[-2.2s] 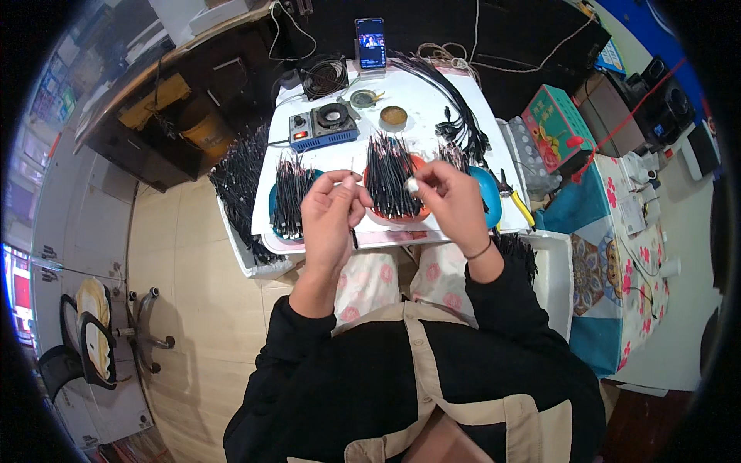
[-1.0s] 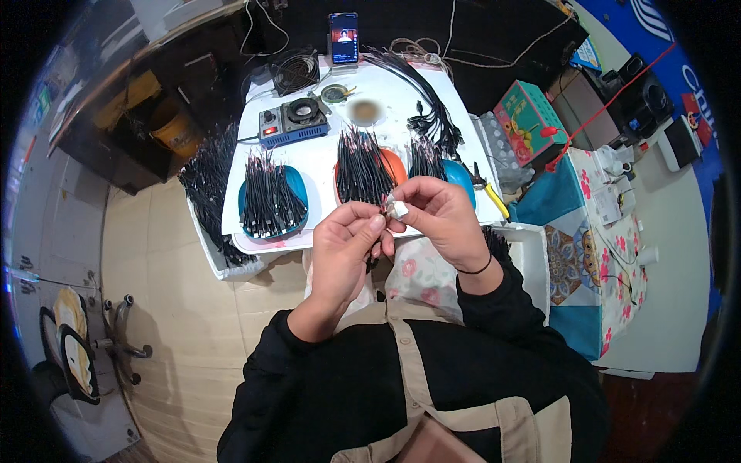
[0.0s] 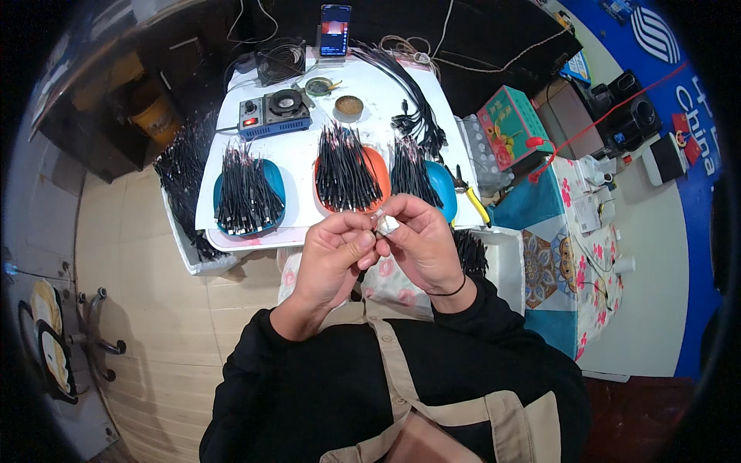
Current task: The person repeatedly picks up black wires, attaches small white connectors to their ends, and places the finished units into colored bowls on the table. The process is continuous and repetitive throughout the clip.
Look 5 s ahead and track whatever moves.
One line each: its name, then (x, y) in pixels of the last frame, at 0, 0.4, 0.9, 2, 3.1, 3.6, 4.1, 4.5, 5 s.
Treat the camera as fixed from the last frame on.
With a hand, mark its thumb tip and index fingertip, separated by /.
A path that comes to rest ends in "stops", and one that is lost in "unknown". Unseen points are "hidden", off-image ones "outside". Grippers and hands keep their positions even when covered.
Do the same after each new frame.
short black wire bunch: (373, 240) (388, 249) (378, 233) (395, 251) (399, 253) (404, 243) (382, 217) (374, 222) (364, 207)
long black USB cable: hidden hidden hidden hidden hidden hidden hidden (411, 82) (457, 87)
left hand: (368, 234)/(373, 224) (384, 254)/(390, 242) (381, 225)/(384, 222) (407, 221)/(411, 219) (403, 239)/(412, 235) (405, 246)/(411, 239) (383, 211)/(390, 213) (374, 215)/(380, 220) (363, 170)/(376, 172)
right hand: (386, 223)/(380, 217) (400, 239)/(391, 225) (432, 180)/(435, 180) (400, 252)/(397, 243) (425, 234)/(415, 229) (421, 227)/(412, 224) (429, 107)/(432, 110) (424, 99)/(433, 102) (462, 87)/(464, 92)

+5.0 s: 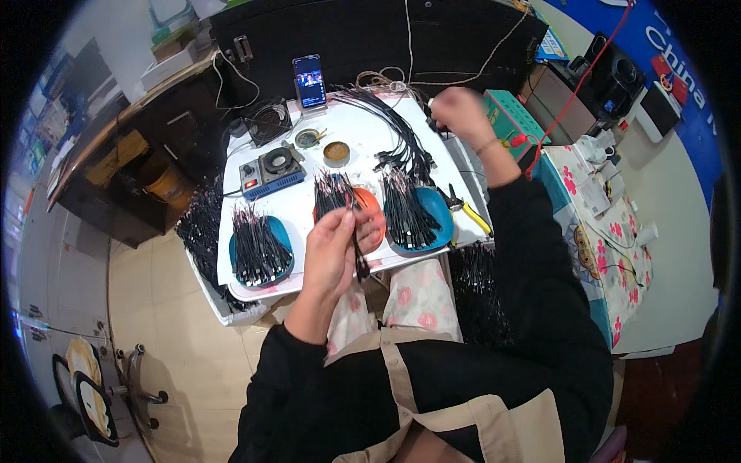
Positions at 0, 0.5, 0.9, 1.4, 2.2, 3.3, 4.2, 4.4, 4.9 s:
short black wire bunch: (357, 245) (352, 226) (378, 268) (376, 283) (379, 279) (392, 261) (387, 286) (391, 294) (386, 302)
long black USB cable: (426, 110) (362, 283) hidden hidden hidden hidden hidden hidden hidden
left hand: (349, 212)/(362, 211) (343, 191)/(356, 196) (374, 262)/(385, 263) (371, 262)/(386, 259) (377, 274)/(389, 269) (392, 262)/(402, 261) (386, 285)/(396, 285) (388, 295)/(397, 297) (387, 303)/(397, 306)
right hand: (430, 109)/(434, 113) (397, 316)/(395, 304) (405, 236)/(401, 221) (389, 247)/(383, 232) (396, 263)/(387, 254) (395, 248)/(389, 226) (398, 271)/(404, 276) (402, 276)/(404, 281) (410, 301)/(403, 285)

